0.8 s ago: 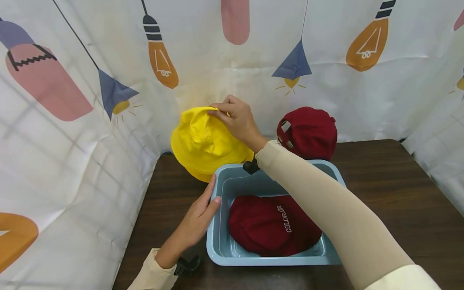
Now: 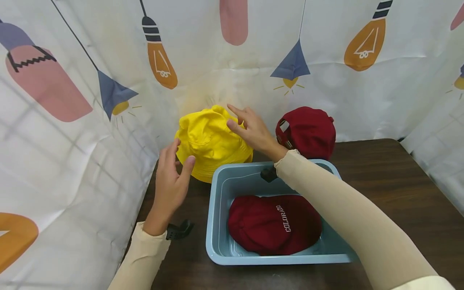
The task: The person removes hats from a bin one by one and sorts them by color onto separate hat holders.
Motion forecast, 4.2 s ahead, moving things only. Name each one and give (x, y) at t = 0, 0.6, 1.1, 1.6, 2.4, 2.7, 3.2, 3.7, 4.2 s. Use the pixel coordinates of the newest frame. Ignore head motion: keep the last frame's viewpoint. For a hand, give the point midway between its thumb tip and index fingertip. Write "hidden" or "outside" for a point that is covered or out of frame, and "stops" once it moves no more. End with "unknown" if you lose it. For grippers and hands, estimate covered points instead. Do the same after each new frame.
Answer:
left hand: (179, 148) (174, 124) (180, 131) (182, 138) (178, 143) (170, 142) (187, 162) (213, 183) (212, 185)
right hand: (218, 112) (219, 127) (219, 135) (228, 146) (225, 138) (232, 138) (236, 175) (240, 219) (242, 228)

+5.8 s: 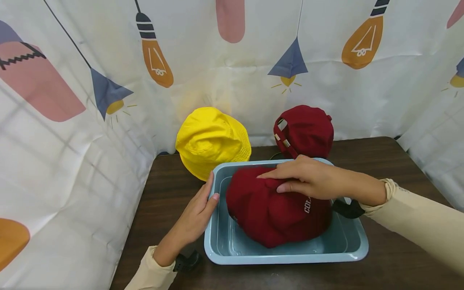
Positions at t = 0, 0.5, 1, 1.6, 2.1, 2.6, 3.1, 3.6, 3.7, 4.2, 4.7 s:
dark red Colorado baseball cap: (277, 206) (293, 154) (323, 109) (311, 126) (311, 130) (304, 130) (302, 131) (301, 131) (301, 131) (306, 131) (305, 133)
right hand: (263, 187) (305, 132) (340, 87) (316, 104) (321, 109) (315, 112) (319, 113) (333, 111) (329, 115) (320, 125) (313, 134)

